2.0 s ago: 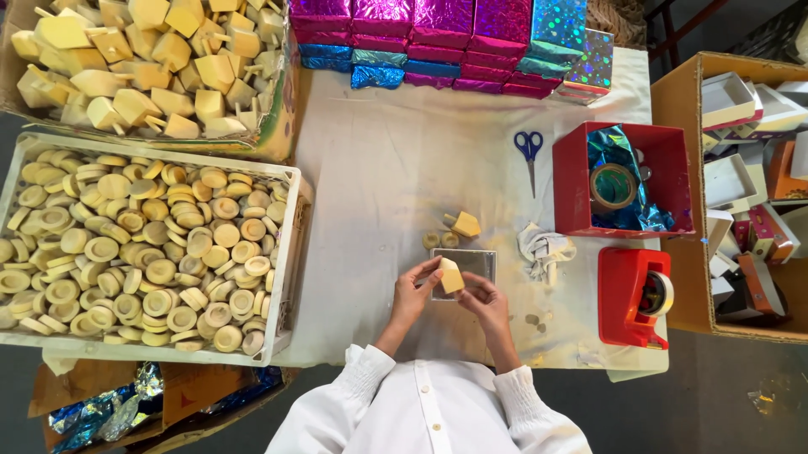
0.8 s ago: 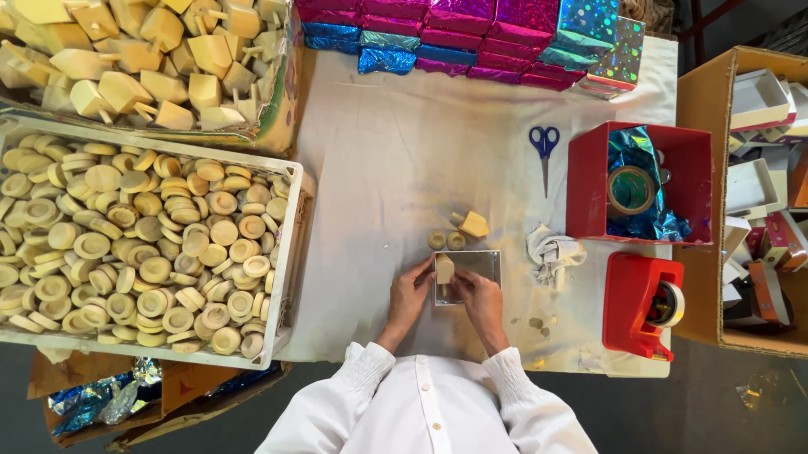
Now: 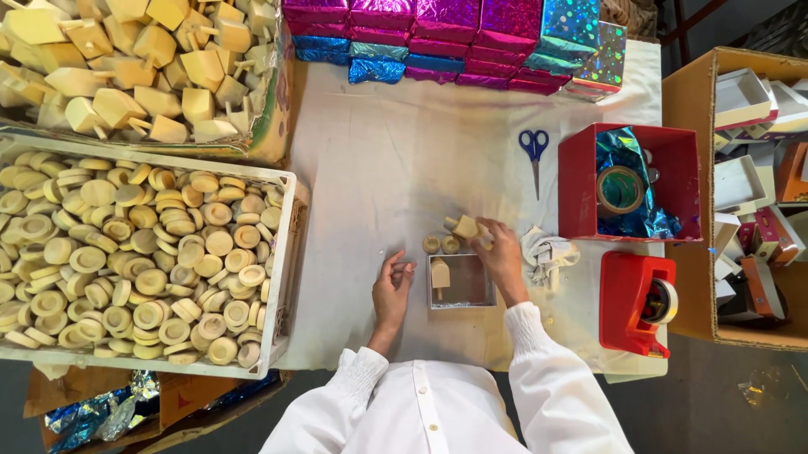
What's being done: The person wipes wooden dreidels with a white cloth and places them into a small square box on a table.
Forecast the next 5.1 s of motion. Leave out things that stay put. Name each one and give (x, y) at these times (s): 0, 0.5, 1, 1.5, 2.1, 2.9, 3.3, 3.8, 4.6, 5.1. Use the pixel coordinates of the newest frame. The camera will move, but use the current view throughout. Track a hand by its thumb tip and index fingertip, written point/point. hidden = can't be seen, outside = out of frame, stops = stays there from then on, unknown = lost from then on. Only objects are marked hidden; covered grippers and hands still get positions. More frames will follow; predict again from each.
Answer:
wooden dreidel: (465, 227) (458, 265) (458, 293) (458, 293) (466, 298) (466, 294) (471, 280) (472, 271) (477, 267) (481, 267)
left hand: (410, 267)/(404, 253) (416, 266)/(419, 263) (444, 287)/(441, 274) (458, 305)/(453, 281) (465, 318)/(458, 287) (451, 296)/(452, 282) (445, 294)/(444, 286) (444, 299)/(448, 289) (442, 298)/(450, 282) (439, 297)/(452, 281)
right hand: (474, 235)/(482, 216) (463, 275)/(471, 253) (452, 305)/(472, 275) (484, 289)/(470, 287) (476, 298)/(478, 283) (462, 310)/(480, 286) (466, 297)/(480, 285) (461, 284)/(483, 276) (471, 280)/(480, 265) (475, 279)/(485, 265)

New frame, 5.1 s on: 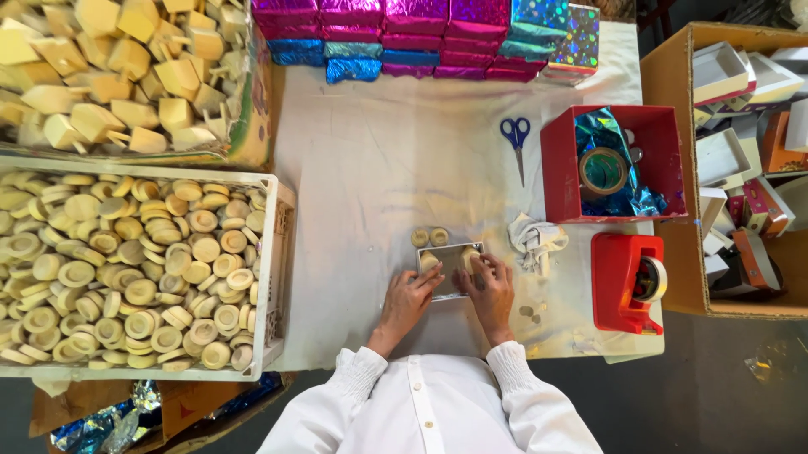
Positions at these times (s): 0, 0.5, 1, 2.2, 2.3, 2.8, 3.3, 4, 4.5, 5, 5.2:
round wooden disc: (439, 236) (439, 236) (439, 236) (439, 223) (438, 225) (412, 228) (385, 232) hidden hidden hidden (458, 265)
left hand: (430, 292)/(441, 275) (427, 281)/(419, 257) (433, 281)/(435, 257) (418, 224)/(453, 212) (419, 223)/(451, 214) (419, 228)/(433, 225) (380, 243)/(387, 224) (419, 258)/(408, 233) (447, 269)/(445, 242) (461, 273)/(456, 257) (452, 267)/(452, 255)
right hand: (464, 271)/(473, 257) (475, 268)/(487, 254) (464, 270)/(480, 250) (515, 238)/(530, 221) (513, 242)/(527, 222) (503, 250)/(514, 233) (476, 257)/(480, 246) (475, 247)/(479, 239) (464, 257)/(470, 244) (477, 268)/(480, 255) (465, 267)/(468, 254)

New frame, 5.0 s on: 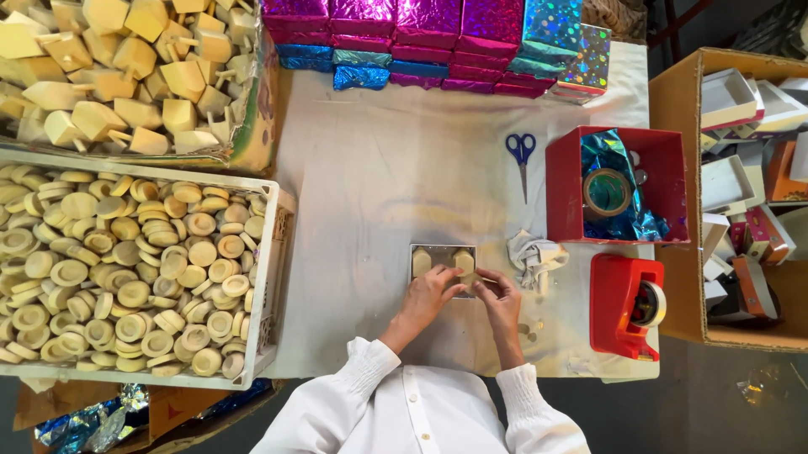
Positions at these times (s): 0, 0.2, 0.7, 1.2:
round wooden disc: hidden (459, 280) (460, 268) (441, 264)
left hand: (462, 288)/(458, 272) (453, 282)/(453, 270) (433, 269)/(436, 260) (329, 296)/(333, 287)
right hand: (477, 282)/(481, 270) (466, 282)/(469, 269) (459, 280)/(460, 259) (444, 277)/(455, 256)

